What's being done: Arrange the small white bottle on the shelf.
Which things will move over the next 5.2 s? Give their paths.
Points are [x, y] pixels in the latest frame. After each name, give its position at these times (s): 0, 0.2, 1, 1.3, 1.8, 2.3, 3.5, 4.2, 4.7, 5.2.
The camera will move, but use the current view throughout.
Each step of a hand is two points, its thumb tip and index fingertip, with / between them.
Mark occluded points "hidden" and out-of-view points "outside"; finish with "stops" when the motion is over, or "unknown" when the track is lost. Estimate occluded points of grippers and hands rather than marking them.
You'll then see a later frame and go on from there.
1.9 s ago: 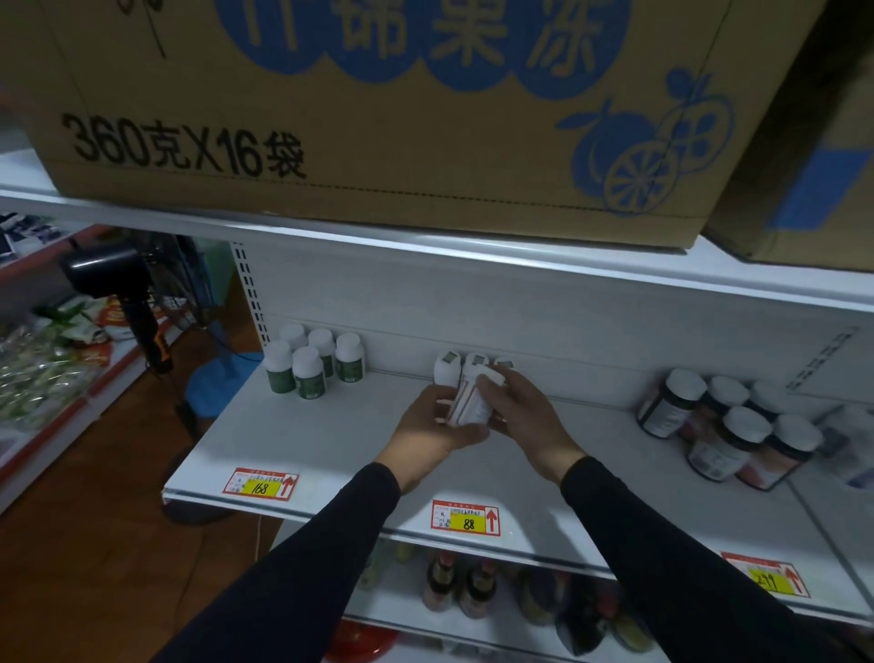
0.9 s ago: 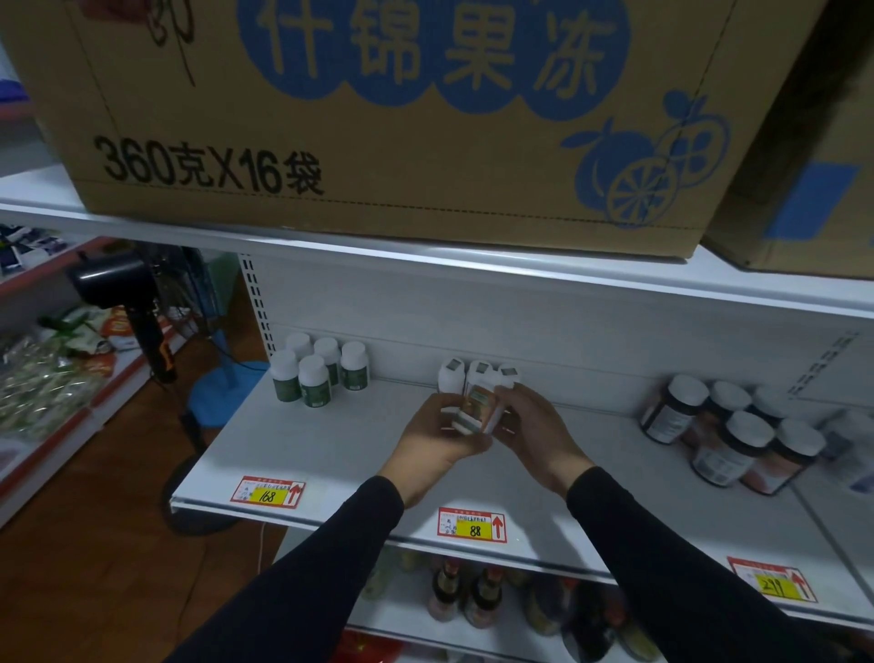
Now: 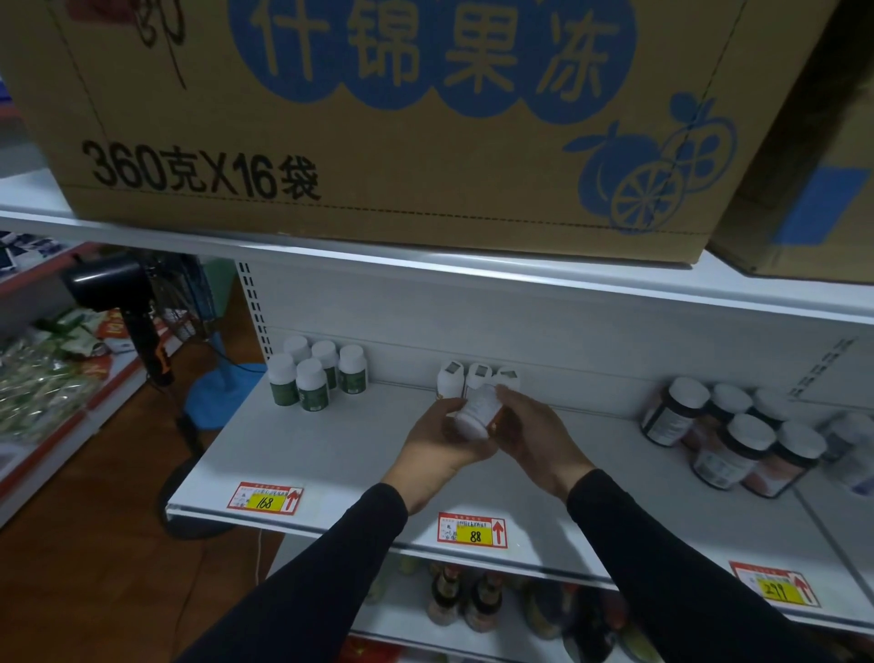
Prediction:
small white bottle with orange label: [478, 414] [489, 408] [475, 411] [473, 414] [472, 421] [473, 439] [473, 404] [477, 403] stops
left hand: [492, 447]/[487, 419] [492, 443]/[492, 402] [487, 423]/[484, 407] [482, 439]/[474, 415] [483, 452]/[468, 425] [475, 436]/[475, 413] [479, 400]/[474, 395] [477, 406]/[475, 405] [487, 367]/[465, 355] [486, 373]/[470, 375]
right hand: [497, 391]/[480, 398] [507, 381]/[483, 401] [490, 394]/[480, 400] [475, 417]/[470, 396] [468, 426]/[468, 401] [461, 441]/[468, 416] [504, 488]/[519, 481] [503, 495]/[520, 474] stops

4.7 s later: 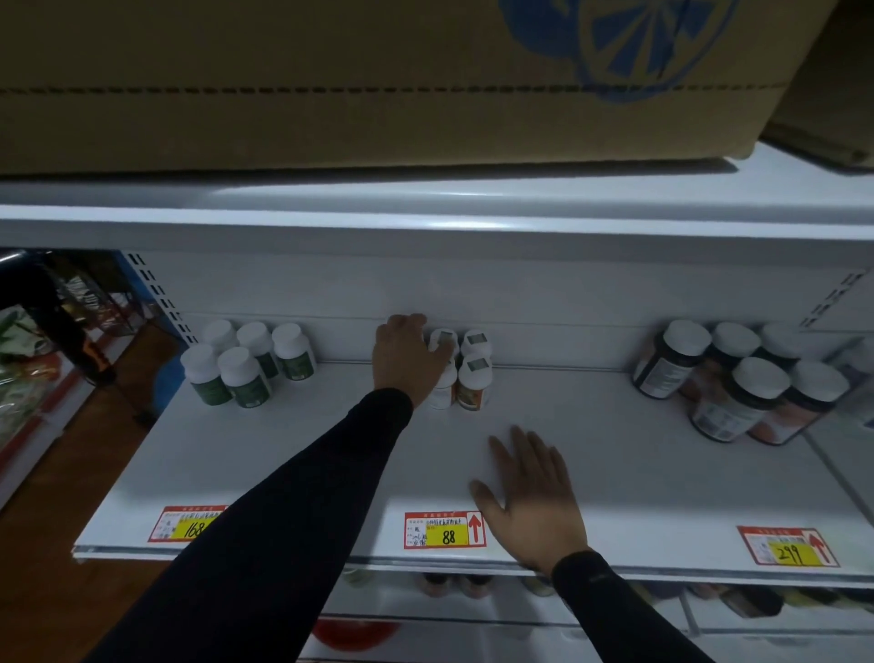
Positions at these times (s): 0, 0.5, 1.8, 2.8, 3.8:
small white bottle with orange label: [444, 342] [444, 343] [420, 329] [441, 422] [429, 423]
left hand: [448, 335]/[422, 322] [450, 341]/[431, 344] [419, 315]/[414, 329] [419, 399]/[433, 395] [414, 394]/[422, 398]
right hand: [479, 483]/[498, 449] [478, 484]/[497, 450] [476, 475]/[494, 431] [465, 424]/[437, 431] [449, 423]/[425, 441]

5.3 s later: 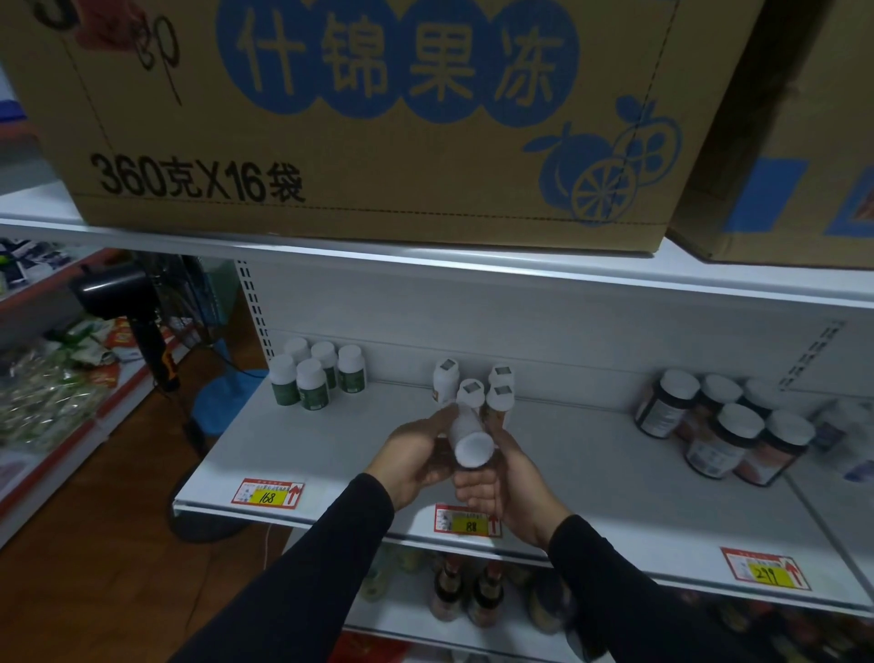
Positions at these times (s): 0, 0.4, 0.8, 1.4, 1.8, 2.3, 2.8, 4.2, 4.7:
small white bottle with orange label: [470, 436] [472, 428] [471, 432] [461, 373] [466, 349] [479, 355] [477, 367] stops
small white bottle with orange label: [445, 380] [445, 380] [445, 380] [445, 380] [445, 380] [445, 380] hidden [448, 371] [424, 376]
left hand: [458, 407]/[467, 425] [481, 448]/[479, 406] [478, 432]/[472, 402] [463, 363]/[454, 371] [468, 341]/[457, 346] [484, 345]/[473, 350] [485, 373]/[475, 370] [457, 385]/[442, 369] [429, 384]/[414, 372]
right hand: [487, 419]/[452, 464] [489, 428]/[467, 428] [489, 437]/[468, 435] [523, 459]/[534, 446] [522, 471]/[535, 471] [520, 485]/[537, 470] [521, 484]/[539, 466] [520, 478]/[538, 467] [518, 478]/[533, 460]

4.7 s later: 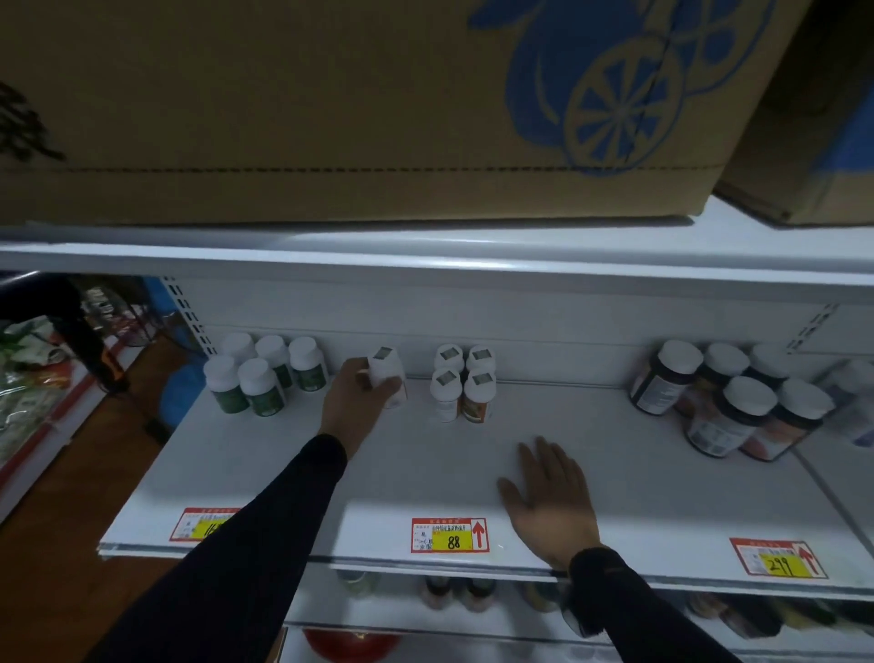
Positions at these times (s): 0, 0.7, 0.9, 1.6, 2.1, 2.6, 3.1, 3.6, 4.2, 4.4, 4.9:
small white bottle with orange label: [388, 375] [433, 430] [426, 437] [426, 442] [415, 441] [420, 452] [428, 451] [427, 473] [432, 466] [439, 466] [485, 463]
left hand: [397, 379]/[379, 366] [424, 405]/[432, 413] [410, 398]/[428, 412] [411, 396]/[423, 417] [406, 400]/[428, 396] [412, 410]/[431, 397] [439, 464]/[441, 413] [412, 417]/[422, 428] [408, 425]/[423, 414] [414, 428]/[430, 416] [463, 429]/[470, 413]
right hand: [504, 479]/[521, 452] [424, 442]/[437, 406] [434, 437]/[424, 419] [438, 436]/[423, 428] [430, 452]/[429, 419] [432, 462]/[427, 426] [421, 475]/[424, 422] [434, 430]/[413, 469] [419, 460]/[426, 439] [422, 465]/[435, 439] [475, 467]/[484, 437]

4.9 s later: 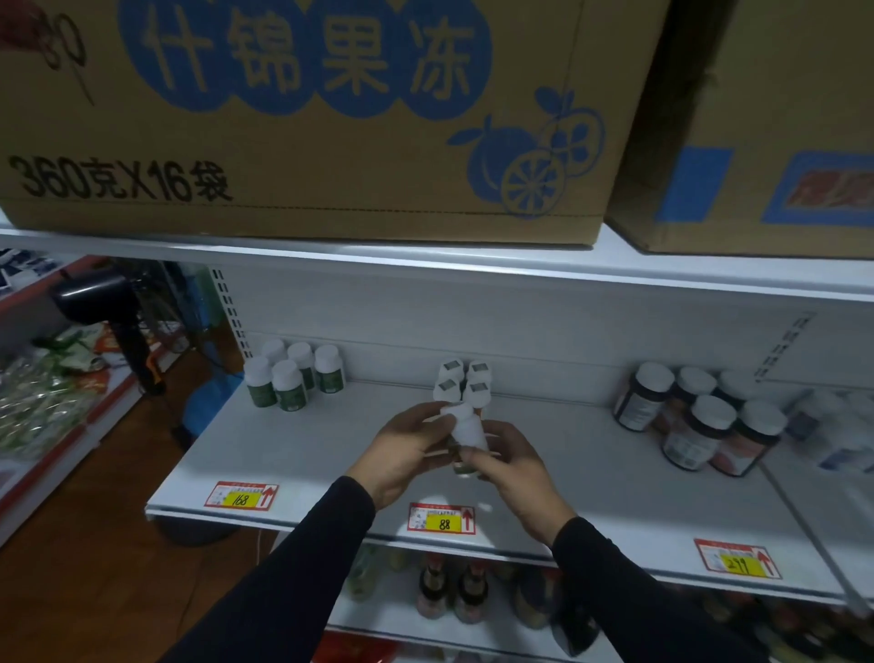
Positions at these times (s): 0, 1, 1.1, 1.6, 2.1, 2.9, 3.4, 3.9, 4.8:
small white bottle with orange label: [466, 437] outside outside hidden hidden hidden hidden hidden hidden
left hand: [452, 417]/[460, 406] outside outside unknown
right hand: [460, 449]/[470, 426] outside outside unknown

